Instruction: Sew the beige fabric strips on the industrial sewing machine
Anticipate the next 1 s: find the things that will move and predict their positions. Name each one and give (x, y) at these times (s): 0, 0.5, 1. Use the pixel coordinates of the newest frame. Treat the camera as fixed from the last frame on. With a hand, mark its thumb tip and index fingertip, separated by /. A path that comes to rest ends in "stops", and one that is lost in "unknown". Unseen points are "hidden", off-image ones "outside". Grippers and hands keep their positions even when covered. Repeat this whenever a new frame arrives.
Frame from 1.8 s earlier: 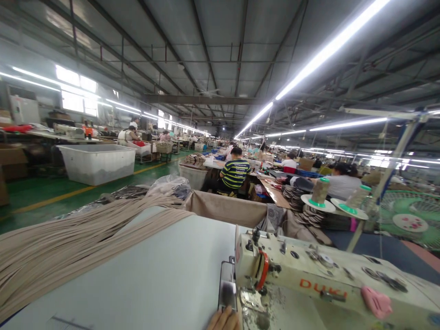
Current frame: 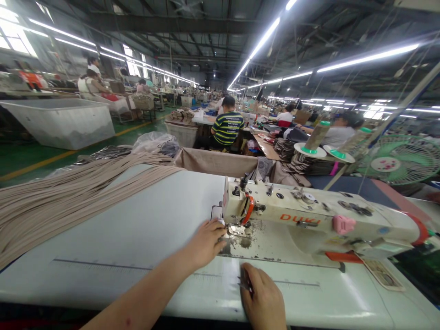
beige fabric strip: (226, 233) (222, 208) (214, 192)
left hand: (224, 241)/(228, 232) (227, 218)/(233, 212) (223, 224)/(225, 224)

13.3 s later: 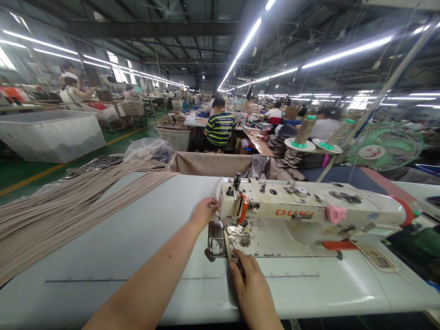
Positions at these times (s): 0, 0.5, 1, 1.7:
beige fabric strip: (219, 204) (189, 202) (172, 215) (166, 223)
small metal thread snips: (239, 264) (215, 257) (201, 248) (211, 253)
left hand: (220, 204)/(218, 206) (200, 222)/(197, 225) (182, 249)/(180, 248) (170, 266)/(170, 266)
right hand: (234, 262)/(232, 250) (212, 257)/(210, 264) (203, 239)/(197, 253) (202, 253)/(205, 259)

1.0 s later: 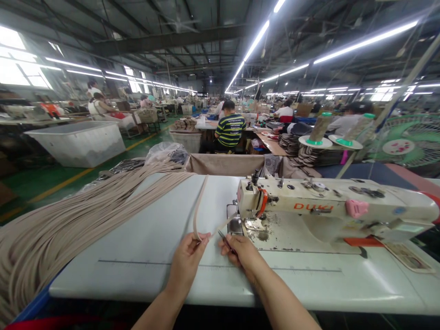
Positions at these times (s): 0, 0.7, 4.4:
small metal thread snips: (224, 239) (233, 244) hidden
left hand: (208, 239)/(205, 238) (199, 252)/(198, 253) (175, 251)/(177, 242)
right hand: (226, 230)/(219, 244) (225, 243)/(228, 249) (257, 265)/(248, 242)

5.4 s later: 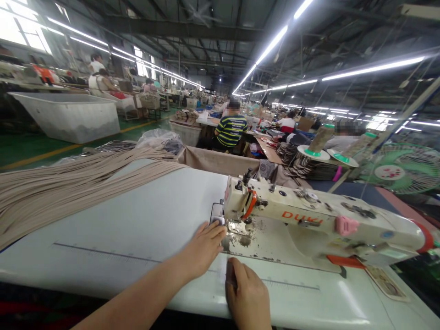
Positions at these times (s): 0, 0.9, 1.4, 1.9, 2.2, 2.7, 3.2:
beige fabric strip: (228, 244) (227, 234) (222, 194) (213, 191) (206, 193) (203, 197) (206, 204)
left hand: (220, 246)/(228, 232) (221, 226)/(227, 224) (229, 216)/(235, 214) (223, 223)/(225, 223) (219, 224)/(221, 225) (220, 235)/(222, 236) (221, 251)/(228, 244)

